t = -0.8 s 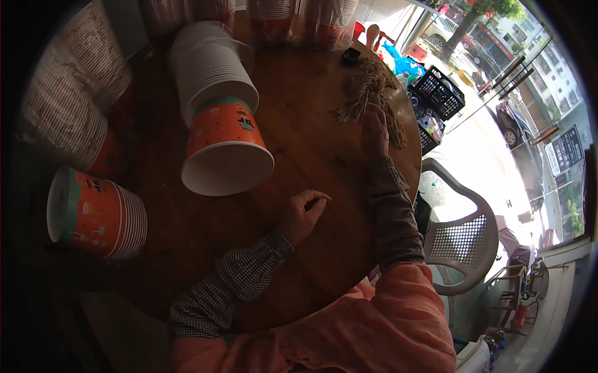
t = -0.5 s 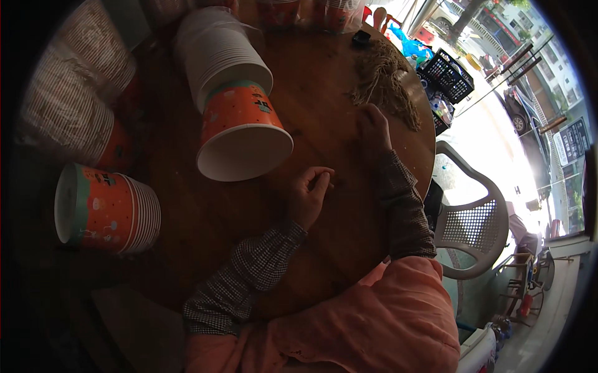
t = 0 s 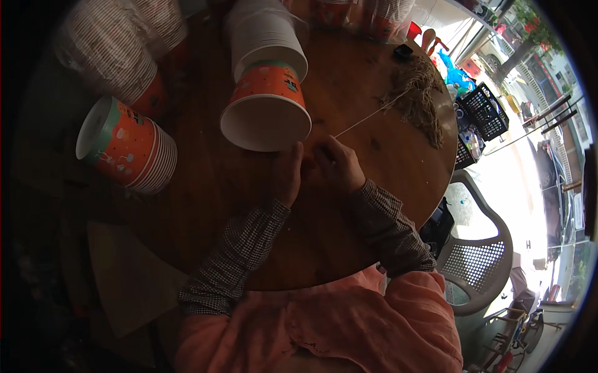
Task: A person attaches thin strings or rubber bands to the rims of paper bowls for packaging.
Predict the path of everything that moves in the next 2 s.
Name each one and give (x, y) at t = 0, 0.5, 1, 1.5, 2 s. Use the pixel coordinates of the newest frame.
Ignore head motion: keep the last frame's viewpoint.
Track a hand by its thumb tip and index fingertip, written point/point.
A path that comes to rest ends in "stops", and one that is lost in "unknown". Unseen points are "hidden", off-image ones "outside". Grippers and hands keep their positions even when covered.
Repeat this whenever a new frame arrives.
thin beige string: (363, 120) (360, 129) (359, 132) stops
left hand: (294, 140)/(305, 154) (290, 149)/(297, 167) (281, 146)/(300, 168) (295, 152)/(297, 158) (301, 154)/(300, 154)

